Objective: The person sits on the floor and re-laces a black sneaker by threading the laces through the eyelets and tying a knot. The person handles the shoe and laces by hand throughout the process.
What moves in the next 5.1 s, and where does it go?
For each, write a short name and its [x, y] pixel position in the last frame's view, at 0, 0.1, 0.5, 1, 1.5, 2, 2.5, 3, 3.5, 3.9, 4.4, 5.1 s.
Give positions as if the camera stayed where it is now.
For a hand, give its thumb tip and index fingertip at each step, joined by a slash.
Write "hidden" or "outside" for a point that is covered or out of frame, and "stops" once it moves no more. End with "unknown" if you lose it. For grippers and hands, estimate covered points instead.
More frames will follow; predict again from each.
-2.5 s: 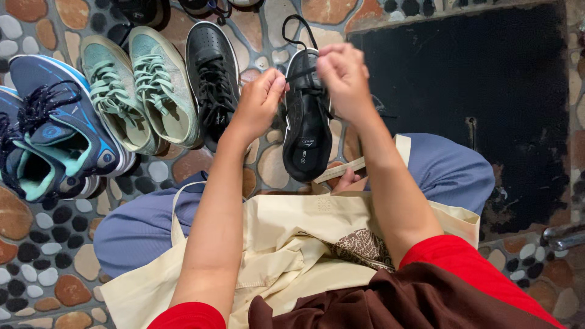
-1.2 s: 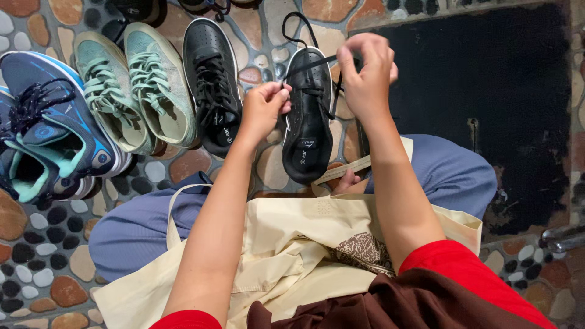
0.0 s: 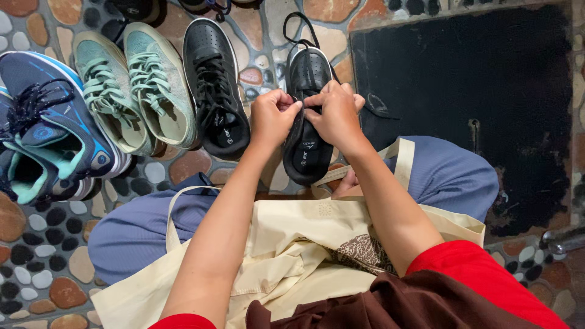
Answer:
black shoelace: [308, 75] [308, 75] [308, 75] [305, 76] [313, 87] [327, 79] [307, 87] [294, 99] [315, 88] [316, 88] [311, 90] [310, 92]
left hand: [299, 103]/[291, 104] [300, 103]/[293, 105] [303, 100]/[300, 96] [305, 121]/[291, 110] [303, 117]/[291, 110] [334, 41]/[335, 56] [226, 52]/[237, 65] [234, 82]/[226, 74] [311, 105]/[302, 103] [312, 106]/[298, 103] [296, 109]/[280, 108] [302, 117]/[293, 107]
right hand: [305, 113]/[306, 102] [304, 110]/[305, 102] [306, 109]/[307, 105] [307, 109]/[308, 109] [340, 101]/[338, 105] [335, 121]/[337, 124] [350, 108]/[348, 108] [341, 110]/[349, 111] [319, 115]/[322, 107] [319, 108]/[323, 105] [343, 87]/[348, 88] [320, 111]/[318, 100]

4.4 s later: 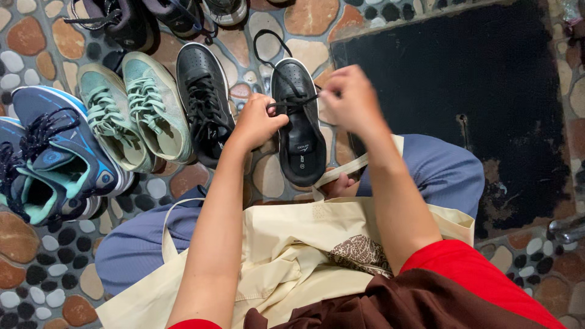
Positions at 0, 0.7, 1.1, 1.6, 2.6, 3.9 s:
left hand: [283, 120]/[267, 120] [288, 126]/[279, 118] [294, 130]/[271, 123] [291, 130]/[273, 126] [291, 130]/[280, 113] [278, 125]/[269, 119]
right hand: [324, 95]/[330, 95] [305, 120]/[302, 109] [294, 118]/[291, 107] [338, 93]/[338, 90] [293, 118]/[292, 112] [305, 109]/[304, 106]

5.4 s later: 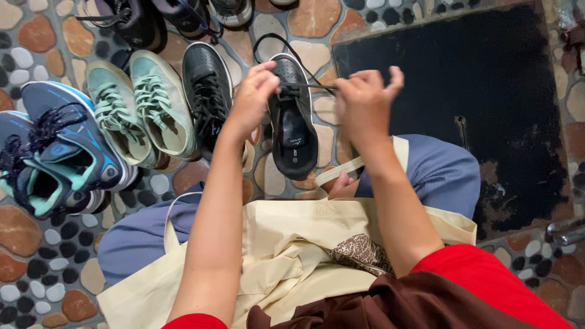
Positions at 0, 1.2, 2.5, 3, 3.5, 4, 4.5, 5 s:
black shoelace: [305, 86] [331, 75] [326, 64] [286, 72] [301, 61] [306, 71] stops
left hand: [276, 79]/[278, 92] [301, 100]/[301, 108] [319, 51]/[322, 64] [229, 36]/[238, 47] [267, 24]/[274, 29] [292, 94]/[290, 86] [301, 117]/[299, 108] [300, 115]/[299, 111]
right hand: [338, 90]/[335, 85] [400, 49]/[398, 45] [336, 72]/[337, 67] [333, 87]/[333, 86] [319, 104]/[321, 101] [310, 96]/[315, 98] [308, 97]/[315, 101] [303, 102]/[308, 103]

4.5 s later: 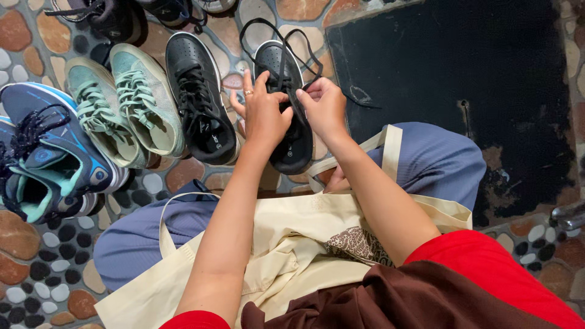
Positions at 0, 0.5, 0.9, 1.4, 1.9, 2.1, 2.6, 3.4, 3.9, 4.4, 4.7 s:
black shoelace: [292, 66] [294, 67] [294, 71] [284, 90] [264, 107] [261, 108] [276, 94] [277, 92] [281, 90] stops
left hand: [292, 112]/[289, 102] [291, 109]/[289, 106] [288, 111]/[283, 110] [249, 113]/[240, 111] [138, 134]/[134, 135] [116, 143]/[115, 143] [262, 100]/[253, 101] [266, 104]/[262, 104] [288, 110]/[286, 104] stops
right hand: [298, 90]/[306, 94] [293, 96]/[298, 96] [288, 109]/[292, 97] [292, 109]/[300, 102] [292, 109]/[305, 102] [292, 109]/[305, 104] [294, 89]/[299, 90] [295, 90]/[305, 90] [299, 102]/[296, 94] [298, 102]/[296, 95] [295, 99]/[303, 97]

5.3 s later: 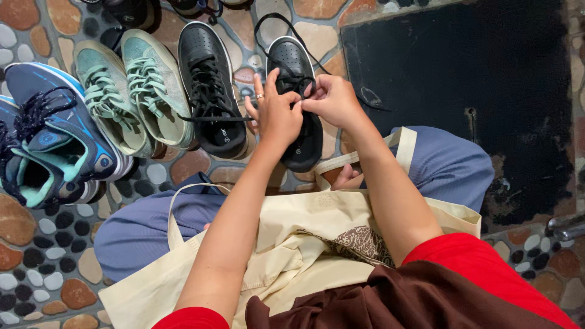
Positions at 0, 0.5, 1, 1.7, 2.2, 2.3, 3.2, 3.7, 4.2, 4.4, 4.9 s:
black shoelace: [295, 84] [291, 90] [289, 97] [296, 89] [298, 88] [298, 88] [298, 86] [297, 86] [293, 92] [292, 94] [288, 97]
left hand: [302, 106]/[302, 104] [280, 111]/[280, 109] [262, 104]/[262, 106] [300, 101]/[295, 100] [306, 107]/[303, 106] [306, 108]/[304, 106] [304, 102]/[302, 105] [303, 106]/[301, 106] [289, 111]/[286, 116] [282, 114]/[280, 118] [279, 104]/[277, 109]
right hand: [304, 103]/[309, 97] [306, 103]/[310, 98] [309, 102]/[310, 96] [315, 112]/[313, 97] [317, 111]/[314, 98] [316, 112]/[314, 99] [315, 89]/[318, 92] [310, 114]/[311, 95] [312, 114]/[310, 99] [315, 113]/[313, 101] [301, 108]/[292, 100]

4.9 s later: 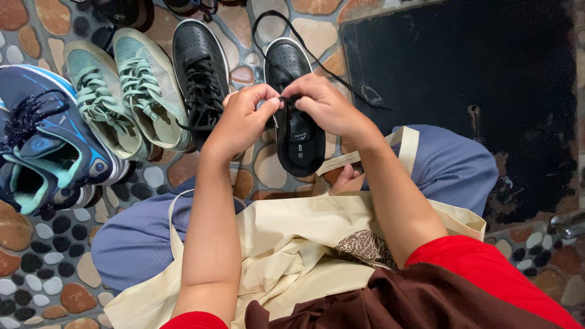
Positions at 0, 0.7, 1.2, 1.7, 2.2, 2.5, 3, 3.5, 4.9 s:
black shoelace: [286, 93] [288, 78] [294, 73] [297, 58] [282, 75] [285, 75] [285, 77] [286, 79] [290, 84]
left hand: [277, 101]/[275, 106] [282, 90]/[281, 87] [275, 91]/[274, 82] [221, 88]/[219, 86] [261, 95]/[263, 91] [276, 103]/[272, 106] [279, 103]/[274, 108] [285, 110]/[278, 114] [286, 138]/[264, 133]
right hand: [299, 105]/[291, 97] [301, 69]/[294, 76] [318, 57]/[310, 61] [370, 27]/[362, 37] [282, 121]/[293, 117] [289, 120]/[289, 105] [287, 122]/[283, 111] [293, 113]/[291, 114] [294, 112]/[294, 114]

